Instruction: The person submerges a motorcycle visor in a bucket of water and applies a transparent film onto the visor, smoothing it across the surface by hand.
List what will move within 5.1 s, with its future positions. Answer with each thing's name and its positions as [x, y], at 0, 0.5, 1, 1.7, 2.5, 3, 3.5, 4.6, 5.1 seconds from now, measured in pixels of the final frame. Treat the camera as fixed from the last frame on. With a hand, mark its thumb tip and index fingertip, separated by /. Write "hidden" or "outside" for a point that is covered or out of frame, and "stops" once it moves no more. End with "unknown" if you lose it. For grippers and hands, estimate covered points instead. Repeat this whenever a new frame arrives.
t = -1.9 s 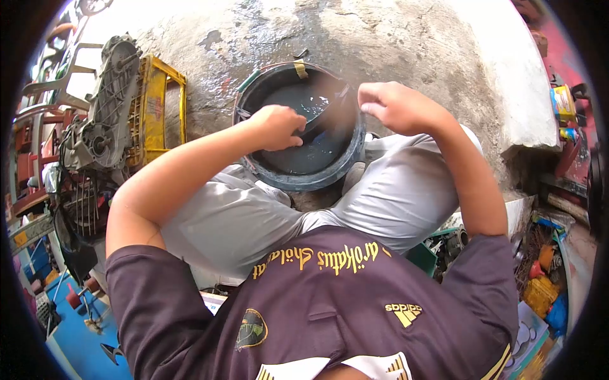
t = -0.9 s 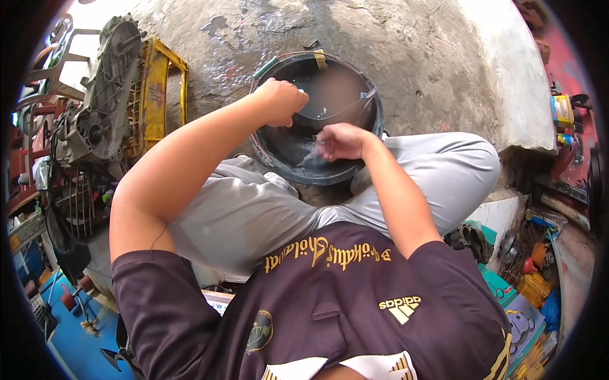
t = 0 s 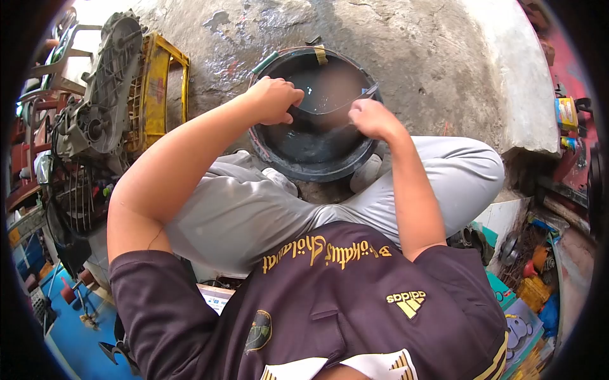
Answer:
black motorcycle visor with white trim: [322, 118] [320, 119] [310, 119] [306, 115] [315, 118] [316, 117] [317, 115] [314, 114] [311, 117]
left hand: [286, 122]/[293, 105] [272, 105]/[277, 88] [260, 95]/[264, 81] [258, 96]/[257, 85] [253, 95]/[251, 86] [258, 96]/[253, 85] [262, 98]/[256, 81] [258, 100]/[259, 88] [258, 95]/[256, 85]
right hand: [351, 114]/[354, 118] [322, 145]/[323, 146] [322, 120]/[323, 123] [299, 124]/[298, 131] [303, 138]/[302, 144] [324, 143]/[323, 145] [303, 109]/[300, 115] [299, 91]/[295, 98] [264, 71]/[264, 80]

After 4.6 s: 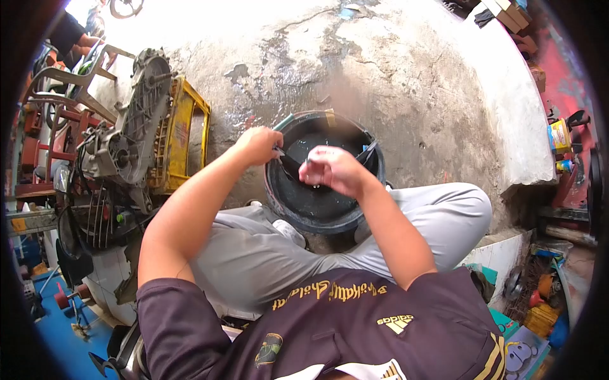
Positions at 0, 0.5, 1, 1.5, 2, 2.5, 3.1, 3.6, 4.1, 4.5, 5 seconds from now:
black motorcycle visor with white trim: [324, 173] [321, 176] [324, 178] [318, 178] [324, 177] [322, 178] [327, 178] [325, 179] [328, 178] [325, 178] [317, 146]
left hand: [275, 157]/[276, 147] [275, 153]/[273, 144] [274, 160]/[277, 147] [279, 160]/[280, 145] [282, 160]/[282, 148] [284, 164]/[285, 154] [290, 169]/[291, 160] [292, 167]/[290, 159] [298, 171]/[296, 162] [298, 170]/[293, 161] [281, 128]/[272, 123]
right hand: [312, 154]/[308, 160] [283, 135]/[282, 142] [347, 211]/[347, 211] [324, 178]/[325, 180] [356, 196]/[353, 195] [340, 177]/[339, 181] [347, 203]/[344, 202] [367, 156]/[366, 159] [332, 200]/[334, 204] [361, 161]/[362, 163] [372, 134]/[373, 136]

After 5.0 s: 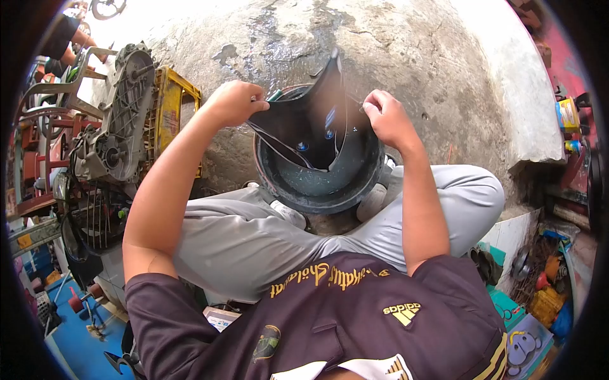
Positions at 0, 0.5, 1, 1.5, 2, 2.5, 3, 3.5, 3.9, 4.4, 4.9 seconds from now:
black motorcycle visor with white trim: [306, 122] [317, 109] [325, 144] [324, 148] [326, 143] [327, 142] [327, 144] [327, 145] [328, 142] [324, 141] [322, 145]
left hand: [265, 106]/[256, 101] [272, 96]/[258, 107] [296, 111]/[280, 115] [306, 106]/[305, 83] [313, 160]/[334, 125] [319, 158]/[334, 124] [316, 164]/[343, 132] unknown
right hand: [367, 106]/[368, 107] [371, 96]/[371, 97] [376, 97]/[376, 97] [391, 143]/[392, 141] [365, 140]/[368, 137] [376, 120]/[377, 119] [369, 141]/[369, 137] [364, 156]/[365, 154] [374, 138]/[375, 137] [370, 144]/[368, 142] [355, 134]/[350, 130]

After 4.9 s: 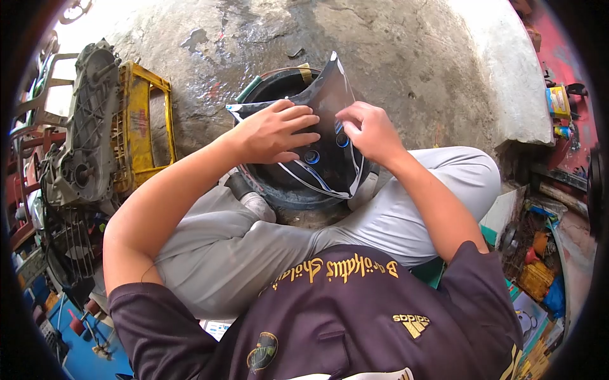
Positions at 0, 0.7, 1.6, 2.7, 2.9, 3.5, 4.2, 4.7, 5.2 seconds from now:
black motorcycle visor with white trim: [312, 138] [309, 135] [318, 136] [315, 139] [315, 139] [316, 133] [301, 126] [296, 129] [306, 131]
left hand: [291, 159]/[317, 140] [286, 154]/[314, 128] [296, 160]/[339, 131] [293, 157]/[325, 134] [299, 161]/[331, 138] [312, 157]/[343, 137] [316, 123]/[310, 96] [318, 132]/[309, 107] [330, 124]/[311, 99]
right hand: [349, 123]/[342, 118] [335, 142]/[327, 133] [378, 117]/[368, 101] [350, 143]/[342, 136] [352, 130]/[343, 123] [374, 129]/[367, 124] [406, 101]/[402, 96] [403, 99]/[399, 93] [379, 122]/[377, 117]

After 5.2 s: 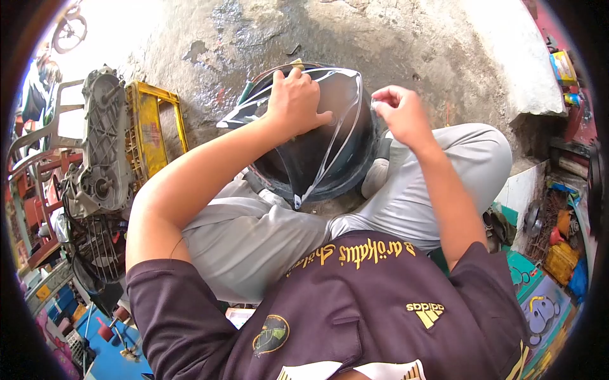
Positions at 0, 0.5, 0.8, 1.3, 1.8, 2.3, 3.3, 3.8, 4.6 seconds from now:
left hand: [327, 114]/[305, 92] [311, 129]/[308, 98] [307, 140]/[313, 104] [303, 146]/[313, 106] [302, 145]/[314, 105] [303, 145]/[314, 105] [303, 144]/[311, 103] stops
right hand: [376, 106]/[374, 101] [352, 112]/[353, 109] [348, 118]/[353, 116] [346, 135]/[345, 124] [344, 136]/[344, 122] [342, 148]/[350, 120] unknown

